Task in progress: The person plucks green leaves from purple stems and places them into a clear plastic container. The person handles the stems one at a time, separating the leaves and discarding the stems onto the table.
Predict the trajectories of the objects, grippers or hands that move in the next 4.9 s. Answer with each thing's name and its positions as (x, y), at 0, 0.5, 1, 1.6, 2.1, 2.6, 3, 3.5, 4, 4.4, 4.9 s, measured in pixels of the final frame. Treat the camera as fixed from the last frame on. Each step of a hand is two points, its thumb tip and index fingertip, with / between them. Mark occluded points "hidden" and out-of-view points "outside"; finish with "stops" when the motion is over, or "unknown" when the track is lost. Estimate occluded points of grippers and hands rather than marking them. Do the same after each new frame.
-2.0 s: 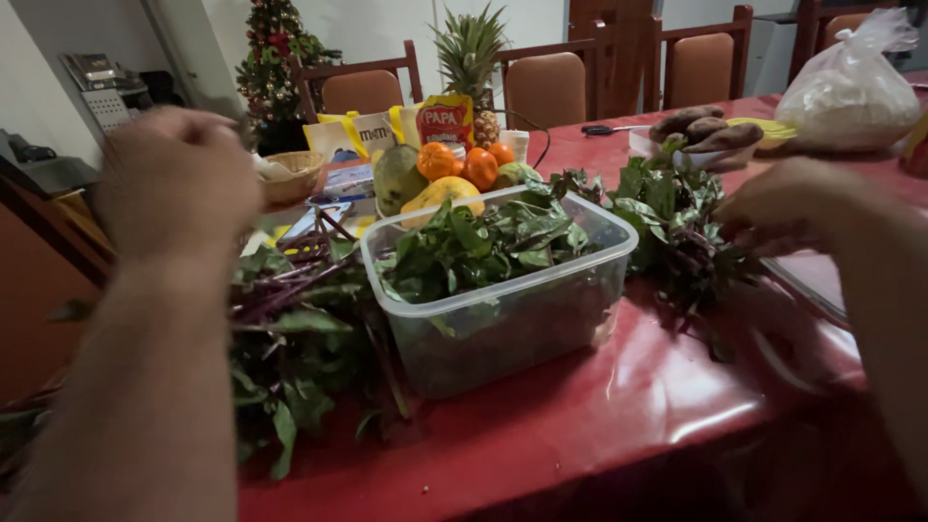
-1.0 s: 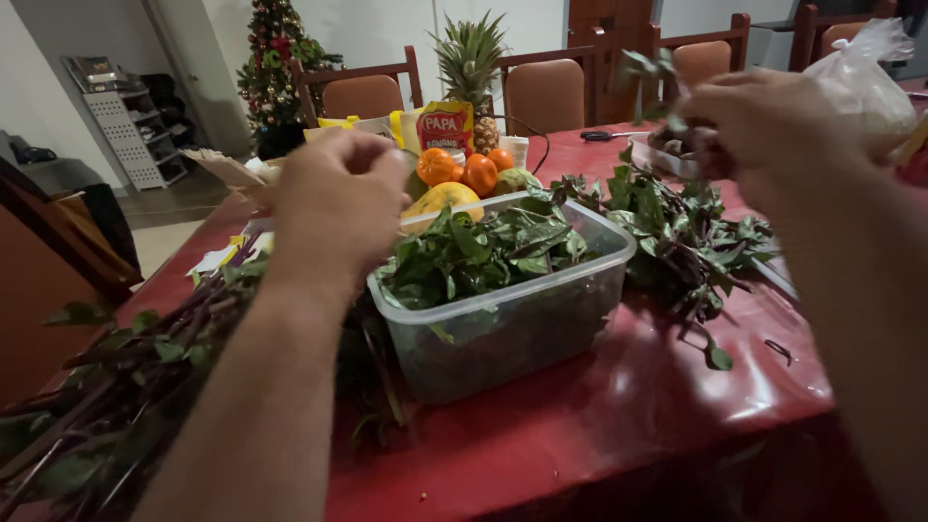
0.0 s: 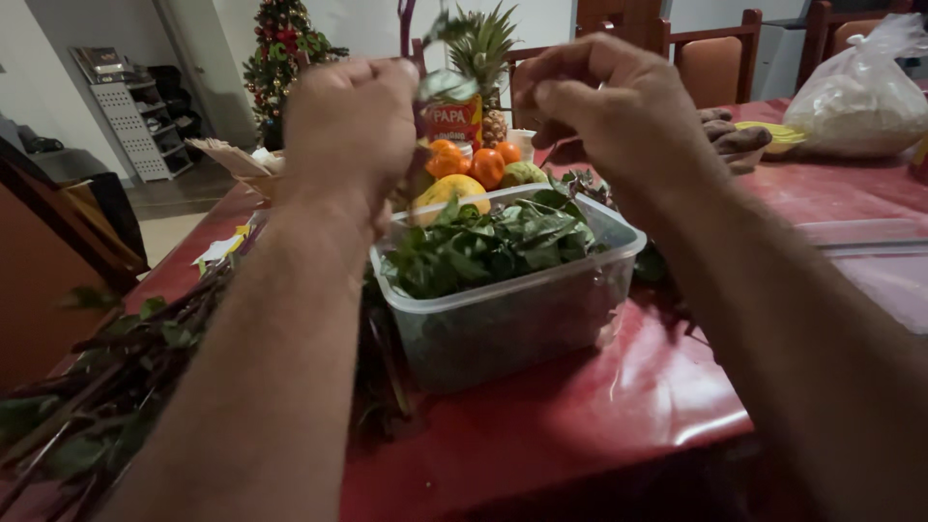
purple leafy stem: (410, 94) (459, 111) (476, 125) (488, 118) (462, 116) (453, 131) (453, 128) (462, 129) (443, 110) (465, 133) (475, 154)
left hand: (406, 70)/(429, 89) (447, 122)/(450, 139) (463, 134)/(465, 150) (474, 128)/(478, 139) (446, 142)/(462, 145) (444, 155)/(459, 139) (446, 156)/(456, 141) (462, 147)/(473, 143) (426, 123)/(427, 119) (445, 138)/(446, 132) (459, 155)/(457, 154)
right hand: (544, 90)/(535, 79) (503, 115)/(495, 90) (497, 135)/(496, 124) (512, 127)/(501, 133) (522, 113)/(510, 102) (455, 175)/(462, 152) (465, 178)/(464, 165) (488, 140)/(477, 148) (518, 101)/(526, 75) (503, 118)/(494, 105) (506, 132)/(496, 128)

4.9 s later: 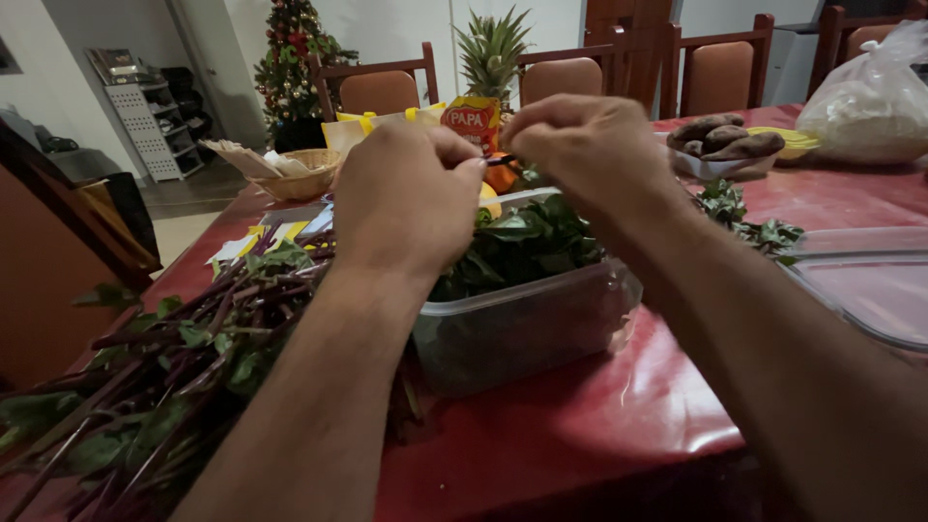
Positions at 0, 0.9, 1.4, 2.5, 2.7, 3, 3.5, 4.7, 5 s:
purple leafy stem: (492, 161) (477, 149) (478, 153) (493, 165) (495, 171) (498, 170) (461, 166) (368, 166) (340, 179)
left hand: (476, 162)/(474, 161) (451, 159)/(452, 174) (457, 164)/(454, 190) (469, 178)/(469, 177) (471, 183)/(472, 184) (480, 173)/(473, 191) (434, 172)/(428, 178) (349, 173)/(352, 166) (339, 213)/(327, 192)
right hand: (522, 141)/(511, 136) (546, 136)/(534, 127) (547, 142)/(529, 129) (544, 146)/(529, 148) (538, 162)/(531, 168) (544, 163)/(535, 172) (569, 127)/(552, 110) (545, 149)/(523, 135) (580, 198)/(584, 172)

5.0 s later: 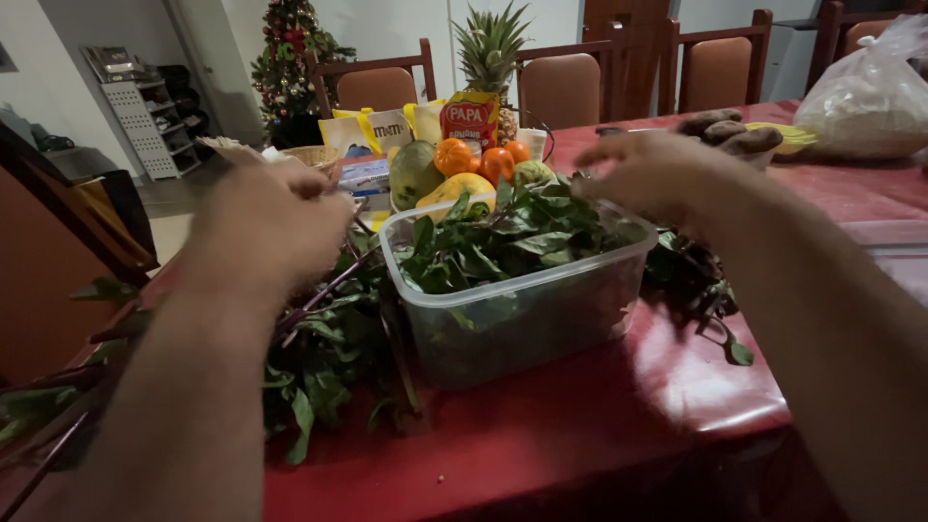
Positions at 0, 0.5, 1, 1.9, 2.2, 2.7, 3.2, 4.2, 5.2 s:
clear plastic container: (516, 286) (554, 274) (557, 282) stops
purple leafy stem: hidden hidden hidden hidden hidden hidden (700, 208) (599, 98) (528, 99)
pile of purple stems: (283, 355) (283, 355) (204, 341) (199, 349) stops
left hand: (336, 209)/(324, 188) (389, 244)/(366, 211) (346, 321)/(348, 254) (512, 267)/(487, 246) (528, 199)/(537, 168) (521, 197)/(536, 197) (506, 181)/(520, 182) (527, 121)/(521, 157) (518, 124)/(533, 120)
right hand: (579, 192)/(583, 167) (622, 189)/(625, 155) (525, 290)/(508, 231) (547, 250)/(545, 220) (542, 242)/(549, 216) (663, 125)/(650, 118) (696, 212)/(698, 215) (595, 63)/(595, 41) (554, 132)/(541, 87)

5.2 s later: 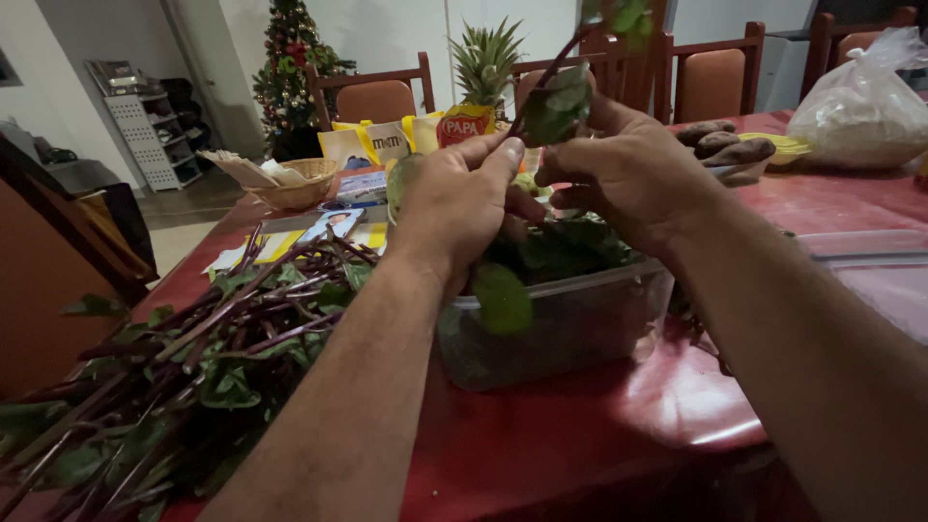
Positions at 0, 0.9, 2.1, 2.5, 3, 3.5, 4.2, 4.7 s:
purple leafy stem: (525, 116) (535, 118) (554, 136) (554, 137) (530, 123) (534, 128) stops
left hand: (515, 141)/(530, 136) (527, 145)/(534, 176) (532, 147)/(541, 183) (531, 153)/(543, 181) (511, 141)/(520, 174) (522, 143)/(527, 170) stops
right hand: (550, 148)/(538, 104) (559, 118)/(549, 137) (549, 158)/(545, 160) (551, 156)/(550, 159) (620, 125)/(623, 132) (564, 125)/(569, 110) (592, 130)/(585, 129) (598, 115)/(581, 126)

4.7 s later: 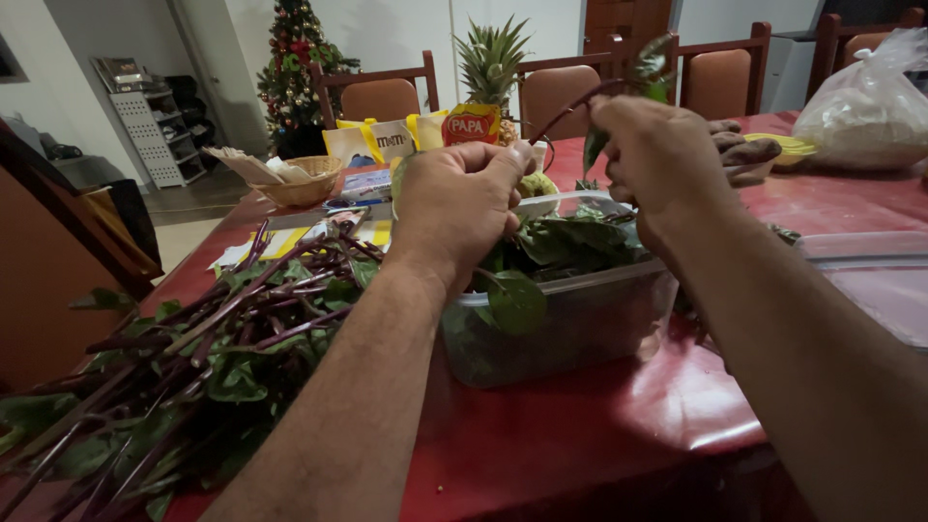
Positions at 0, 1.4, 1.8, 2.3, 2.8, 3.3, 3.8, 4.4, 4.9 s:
purple leafy stem: (542, 132) (443, 158) (450, 172) (443, 177) (457, 185) (346, 159) (353, 168) (428, 161) (466, 165)
left hand: (523, 143)/(532, 173) (426, 162)/(417, 177) (432, 179)/(424, 199) (429, 180)/(419, 198) (449, 188)/(439, 214) (337, 123)/(367, 145) (334, 124)/(372, 139) (431, 106)/(448, 134) (476, 111)/(482, 131)
right hand: (603, 115)/(586, 125) (545, 155)/(538, 140) (553, 175)/(541, 168) (577, 152)/(557, 154) (552, 161)/(542, 178) (554, 165)/(520, 152) (558, 147)/(543, 143) (502, 197)/(483, 186) (495, 198)/(480, 205)

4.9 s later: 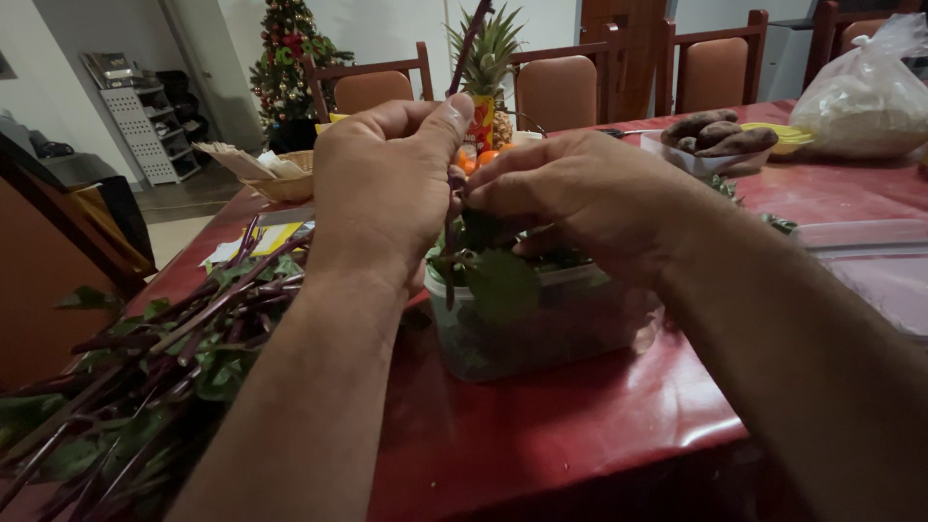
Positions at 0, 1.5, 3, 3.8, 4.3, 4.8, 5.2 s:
purple leafy stem: (454, 152) (379, 289) hidden hidden hidden hidden hidden
purple leafy stem: hidden hidden (561, 74) (513, 110) (515, 141) (523, 171) (504, 187)
left hand: (463, 96)/(470, 117) (354, 152)/(338, 145) (560, 137)/(535, 122) (491, 130)/(505, 139) (485, 150)/(477, 168) (504, 160)/(489, 182) (474, 185)/(461, 193)
right hand: (484, 186)/(469, 193) (619, 136)/(609, 130) (557, 34)/(572, 25) (588, 114)/(568, 110) (607, 100)/(606, 83) (561, 164)/(551, 155) (560, 186)/(547, 168)

